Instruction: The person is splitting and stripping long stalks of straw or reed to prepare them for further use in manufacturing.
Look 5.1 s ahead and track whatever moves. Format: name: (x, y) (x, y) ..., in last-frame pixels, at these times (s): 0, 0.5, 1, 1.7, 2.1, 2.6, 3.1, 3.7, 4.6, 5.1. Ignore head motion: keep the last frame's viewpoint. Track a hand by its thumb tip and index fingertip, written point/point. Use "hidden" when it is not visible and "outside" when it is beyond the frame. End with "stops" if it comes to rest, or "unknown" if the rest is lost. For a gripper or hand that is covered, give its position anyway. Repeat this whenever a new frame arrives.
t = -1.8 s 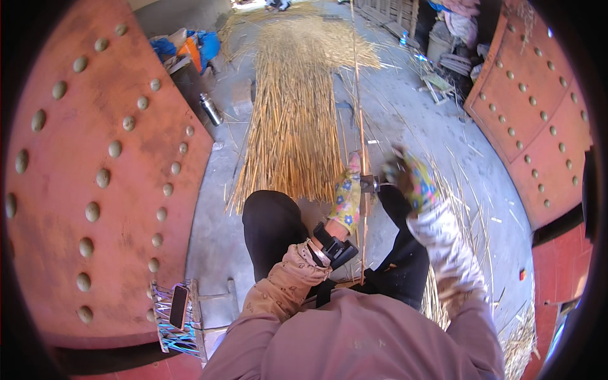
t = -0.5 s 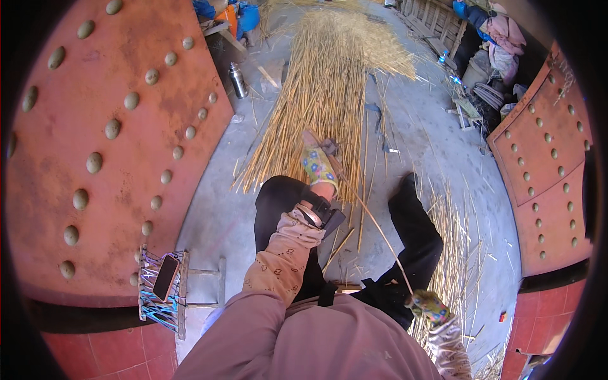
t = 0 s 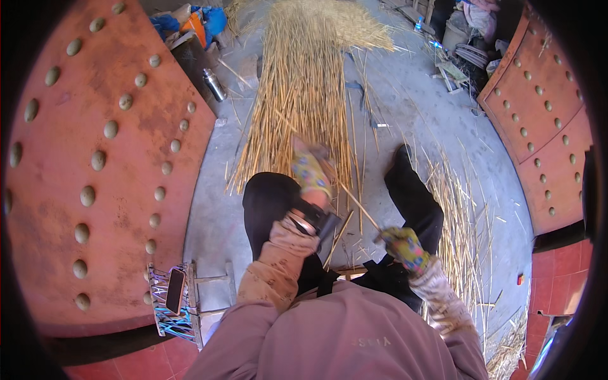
wooden reed splitting tool: (319, 155) (270, 128) (305, 145) (335, 164) (365, 225) (358, 245) (356, 238) (360, 161) (287, 137) (339, 170)
long reed stalk: (355, 157) (355, 157) (345, 145) (334, 103) (402, 101) (438, 153) (386, 179) (335, 114) (271, 137) (318, 146)
left hand: (301, 142)/(317, 149) (253, 116)/(270, 120) (298, 136)/(304, 137) (320, 139)/(335, 156) (358, 207)/(373, 221) (359, 214)/(369, 239) (364, 209)/(368, 234) (340, 138)/(364, 154) (268, 131)/(291, 135) (311, 152)/(332, 162)
right hand: (390, 238)/(382, 238) (474, 301)/(474, 296) (363, 182)/(361, 176) (364, 195)/(356, 194) (381, 245)/(368, 245) (448, 118)/(440, 114) (410, 140)/(404, 142) (371, 205)/(364, 208) (397, 261)/(396, 264) (374, 220)/(364, 220)

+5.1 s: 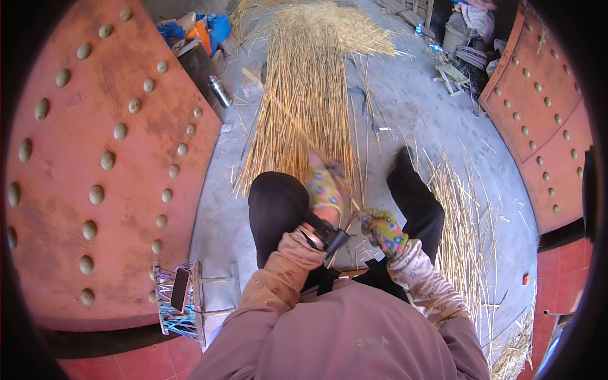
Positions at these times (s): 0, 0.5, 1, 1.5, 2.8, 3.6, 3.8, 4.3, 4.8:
wooden reed splitting tool: (333, 171) (261, 136) (315, 146) (316, 156) (358, 243) (374, 191) (349, 165) (287, 141) (305, 145)
long reed stalk: hidden (358, 155) (358, 155) (355, 155) (430, 136) (388, 125) (338, 117) (305, 165) (304, 149)
left hand: (306, 155)/(327, 164) (230, 126)/(248, 130) (294, 129)/(312, 139) (299, 139)/(320, 157) (361, 212)/(366, 236) (369, 158)/(376, 189) (334, 138)/(352, 161) (268, 130)/(290, 137) (290, 132)/(309, 142)
right hand: (370, 218)/(360, 219) (467, 298)/(466, 294) (382, 182)/(381, 178) (362, 221)/(365, 220) (440, 111)/(424, 113) (407, 128)/(397, 136) (394, 149)/(382, 150) (415, 284)/(411, 289) (369, 214)/(366, 221)

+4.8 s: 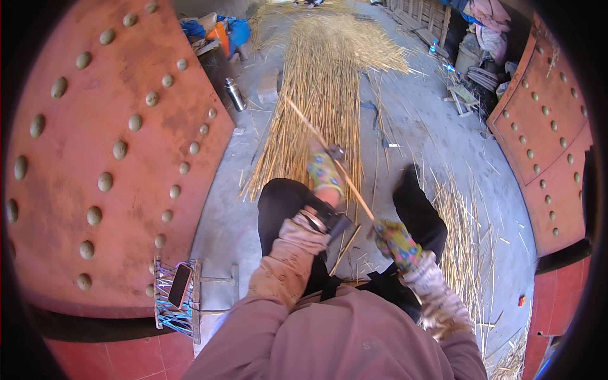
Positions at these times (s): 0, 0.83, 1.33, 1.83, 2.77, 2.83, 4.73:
wooden reed splitting tool: (333, 154) (327, 153) (331, 163) (358, 194) (361, 240) (360, 244) (423, 157)
long reed stalk: hidden hidden (365, 191) (369, 147) (414, 143) (418, 142) (431, 121)
left hand: (320, 140)/(336, 152) (316, 138)/(326, 147) (316, 147)/(336, 164) (354, 173)/(363, 192) (356, 220)/(368, 242) (358, 218)/(370, 242) (438, 187)/(434, 187)
right hand: (385, 227)/(380, 233) (429, 191)/(425, 188) (360, 199)/(361, 201) (374, 228)/(368, 230) (418, 143)/(413, 150) (424, 130)/(418, 136) (417, 205)/(417, 201)

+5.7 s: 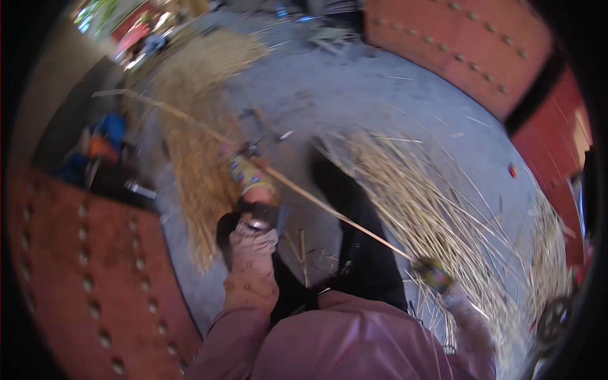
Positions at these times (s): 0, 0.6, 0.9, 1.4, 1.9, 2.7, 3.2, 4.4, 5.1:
wooden reed splitting tool: (248, 151) (258, 165) (310, 184) (294, 181) (226, 178) (189, 217) (201, 219) (251, 293) (251, 275)
long reed stalk: (266, 169) (252, 169) (276, 165) (308, 198) (334, 206) hidden hidden hidden hidden
long reed stalk: hidden hidden hidden hidden hidden (263, 194) (239, 174) (231, 150) (229, 198)
left hand: (229, 152)/(245, 148) (238, 170)/(255, 167) (283, 177)/(300, 176) (268, 175)/(286, 178) (205, 174)/(222, 171) (174, 216)/(194, 218) (183, 212)/(201, 215) (232, 278)/(261, 276) (229, 260)/(256, 269)
right hand: (405, 270)/(399, 268) (385, 263)/(383, 268) (387, 256)/(380, 258) (393, 274)/(389, 281) (416, 260)/(411, 265) (282, 226)/(282, 225) (254, 195)/(253, 199) (213, 114)/(205, 127) (222, 184)/(220, 196)

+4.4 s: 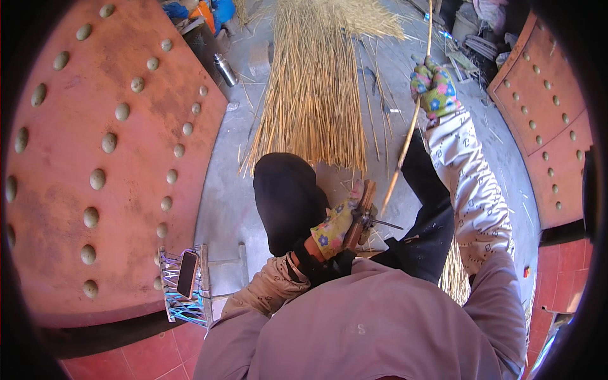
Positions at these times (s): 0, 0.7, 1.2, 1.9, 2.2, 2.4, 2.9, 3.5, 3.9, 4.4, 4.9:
wooden reed splitting tool: (362, 217) (369, 200) (374, 134) (392, 139) (357, 119) (353, 127) (335, 121) (345, 110) (326, 107) (334, 133) (345, 138)
long reed stalk: (420, 95) (383, 125) (351, 64) (350, 81) (324, 85) (337, 112) (345, 141) (392, 184) hidden hidden hidden
long reed stalk: hidden hidden hidden hidden hidden hidden (382, 97) (382, 97) (382, 97) (365, 96) (361, 95)
left hand: (363, 191)/(378, 207) (361, 173)/(374, 199) (366, 113)/(379, 133) (376, 123)/(386, 135) (365, 108)/(363, 116) (347, 117)/(356, 128) (327, 112)/(343, 118) (330, 92)/(346, 101) (308, 94)/(326, 104) (319, 120)/(335, 131) (331, 119)/(349, 136)
right hand: (429, 61)/(416, 63) (385, 110)/(376, 117) (388, 167)/(377, 174) (438, 216)/(428, 229) (426, 235)/(420, 240) (443, 272)/(435, 280) (436, 263)/(424, 266) (438, 265)/(427, 265) (482, 232)/(489, 224) (379, 166)/(379, 165) (375, 172)/(371, 170)

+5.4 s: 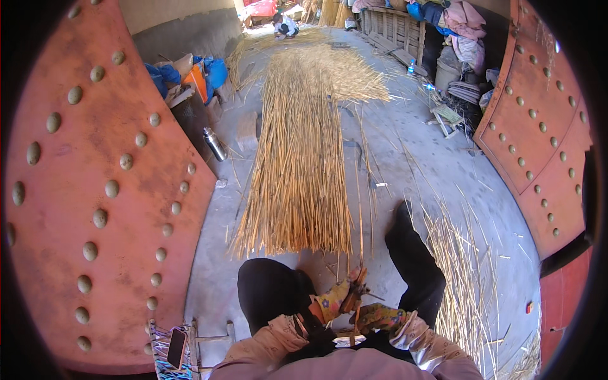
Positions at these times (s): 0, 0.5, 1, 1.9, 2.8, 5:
wooden reed splitting tool: (356, 289) (356, 303) (347, 322) (374, 241) (315, 215) (310, 241)
long reed stalk: (360, 209) (428, 215) (429, 226) (356, 189) (307, 273) hidden
left hand: (353, 272)/(363, 284) (358, 292)/(363, 294) (351, 300)/(362, 309) (361, 223)/(373, 234) (307, 200)/(325, 207) (297, 219)/(315, 235)
right hand: (364, 321)/(355, 317) (428, 182)/(417, 187) (441, 170)/(430, 173) (381, 279)/(371, 287) (418, 345)/(414, 351) (348, 270)/(352, 268)

